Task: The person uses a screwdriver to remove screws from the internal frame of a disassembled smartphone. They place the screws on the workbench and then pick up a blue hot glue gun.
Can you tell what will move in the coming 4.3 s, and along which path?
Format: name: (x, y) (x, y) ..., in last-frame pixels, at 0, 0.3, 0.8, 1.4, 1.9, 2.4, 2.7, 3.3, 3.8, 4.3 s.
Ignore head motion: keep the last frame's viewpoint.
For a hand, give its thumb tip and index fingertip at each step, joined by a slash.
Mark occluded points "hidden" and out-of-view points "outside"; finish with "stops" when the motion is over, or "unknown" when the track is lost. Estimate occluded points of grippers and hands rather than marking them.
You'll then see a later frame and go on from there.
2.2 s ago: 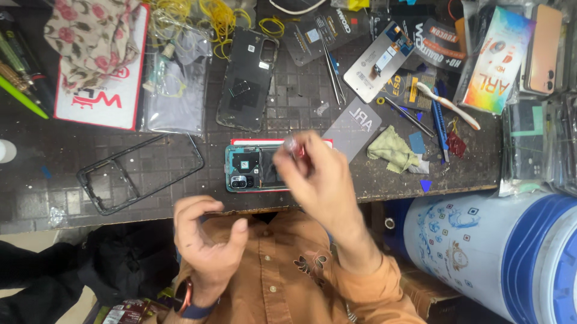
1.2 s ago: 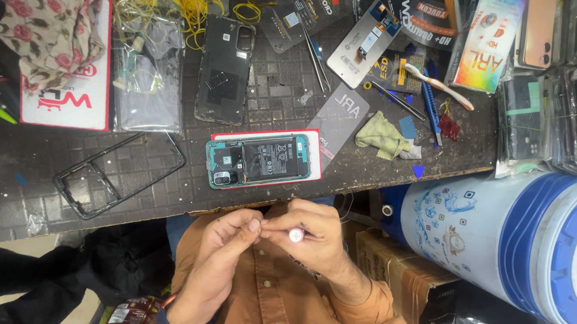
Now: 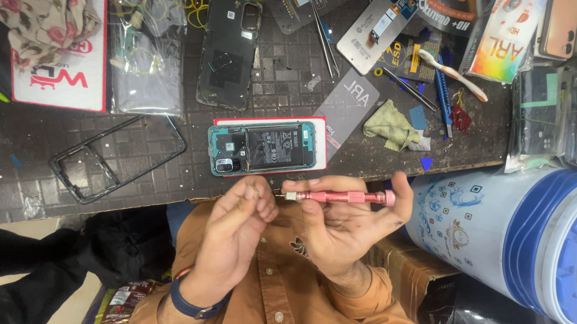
pink precision screwdriver: (339, 196) (330, 197) (331, 199) (330, 199) (331, 193) (353, 132) (349, 128) (337, 129) (343, 126) (341, 126)
left hand: (248, 188)/(259, 197) (258, 194)/(272, 199) (260, 194)/(276, 197) (261, 194)/(272, 196) (246, 194)/(271, 198) (249, 180)/(241, 179) stops
right hand: (308, 197)/(394, 176) (301, 201)/(382, 170) (303, 199)/(383, 173) (301, 199)/(381, 175) (306, 196)/(389, 166) (332, 133)/(398, 124) (326, 131)/(384, 116) (336, 123)/(355, 114) (340, 131)/(371, 124) (331, 130)/(364, 119)

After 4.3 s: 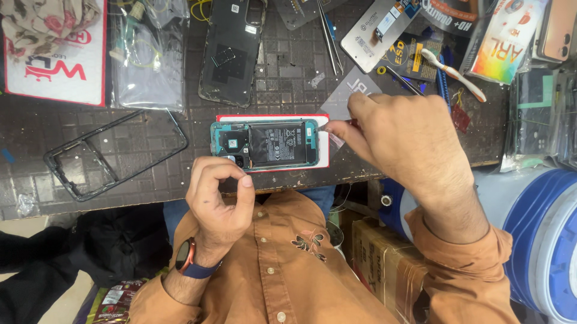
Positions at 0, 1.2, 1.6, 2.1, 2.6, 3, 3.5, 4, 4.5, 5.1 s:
pink precision screwdriver: (343, 124) (340, 113) (222, 92) (209, 95) (292, 141) (303, 215) (307, 225) (353, 240) (335, 205) (333, 207)
right hand: (332, 128)/(366, 117) (324, 129)/(331, 95) (217, 98)/(225, 91) (213, 101)/(223, 92) (275, 146)/(283, 140) (275, 207)/(286, 201) (278, 210)/(287, 204) (324, 212)/(335, 208) (301, 205)/(396, 196) (300, 200)/(384, 204)

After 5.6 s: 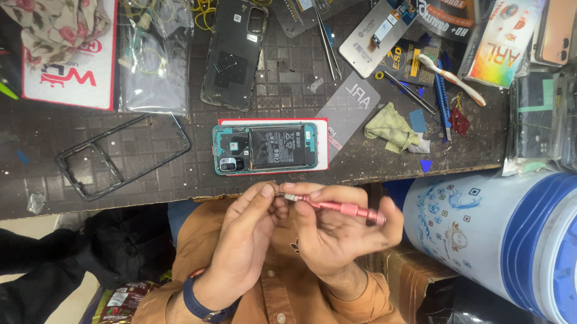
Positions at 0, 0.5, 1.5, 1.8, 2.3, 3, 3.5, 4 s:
pink precision screwdriver: (332, 206) (364, 171) (348, 172) (340, 169) (353, 177) (340, 169) (333, 167) (334, 171)
left hand: (264, 190)/(279, 193) (248, 192)/(268, 193) (262, 161)/(252, 148) (261, 160)/(253, 150) stops
right hand: (302, 200)/(380, 201) (347, 176)/(406, 149) (326, 170)/(373, 164) (326, 171)/(356, 163) (326, 167)/(339, 156) (340, 178)/(355, 165) (337, 172)/(366, 175) (325, 176)/(359, 174)

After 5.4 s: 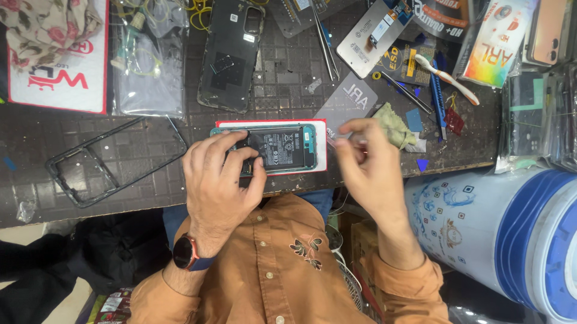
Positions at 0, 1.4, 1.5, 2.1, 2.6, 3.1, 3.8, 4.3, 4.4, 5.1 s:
pink precision screwdriver: (352, 146) (321, 135) (322, 135) (309, 115) hidden hidden hidden hidden hidden (352, 48)
left hand: (257, 160)/(251, 154) (258, 160)/(251, 154) (258, 160)/(251, 154) (257, 162)/(252, 155) (257, 162)/(252, 155) (257, 161)/(252, 156) (219, 177)/(223, 162) (224, 173)/(225, 163) (226, 172)/(226, 162) (220, 174)/(218, 170)
right hand: (342, 140)/(346, 132) (315, 138)/(327, 138) (314, 139)/(326, 138) (293, 124)/(295, 117) (289, 124)/(296, 119) (290, 130)/(296, 118) (291, 177)/(289, 119) (308, 153)/(300, 107) (337, 106)/(327, 69) (330, 97)/(352, 76)

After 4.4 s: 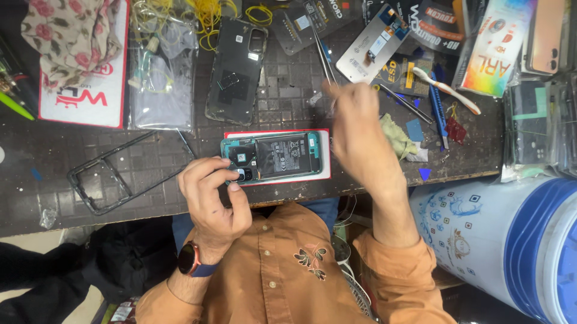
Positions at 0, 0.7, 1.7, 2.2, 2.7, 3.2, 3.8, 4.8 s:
left hand: (233, 182)/(233, 173) (227, 184)/(225, 181) (247, 177)/(248, 174) (250, 176)/(251, 175) (253, 176)/(254, 174) (245, 179)/(244, 178) (246, 180)/(243, 177) (248, 179)/(202, 151)
right hand: (339, 117)/(329, 83) (332, 109)/(352, 89) (300, 186)/(307, 179) (245, 88)/(239, 67) (241, 87)/(241, 74) (308, 97)/(299, 92) (287, 177)/(279, 122) (284, 180)/(295, 138)

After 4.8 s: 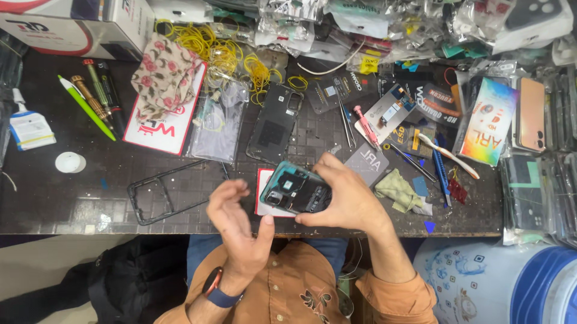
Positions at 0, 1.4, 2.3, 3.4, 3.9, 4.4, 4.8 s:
teal smartphone with exposed battery: (300, 192) (274, 196) (303, 200) (293, 209) stops
thin phone side-button strip: hidden hidden (365, 218) (350, 221) (329, 205) (321, 207) (320, 205)
left hand: (271, 215)/(236, 185) (283, 196)/(287, 153) (298, 223)/(301, 168) (288, 213)/(308, 173) (294, 209)/(320, 170) (299, 207)/(320, 170) (294, 208)/(317, 170)
right hand: (301, 220)/(314, 183) (370, 219)/(372, 211) (374, 212)/(379, 212) (358, 218)/(362, 213) (334, 206)/(339, 195) (327, 209)/(327, 199) (326, 209)/(328, 201)

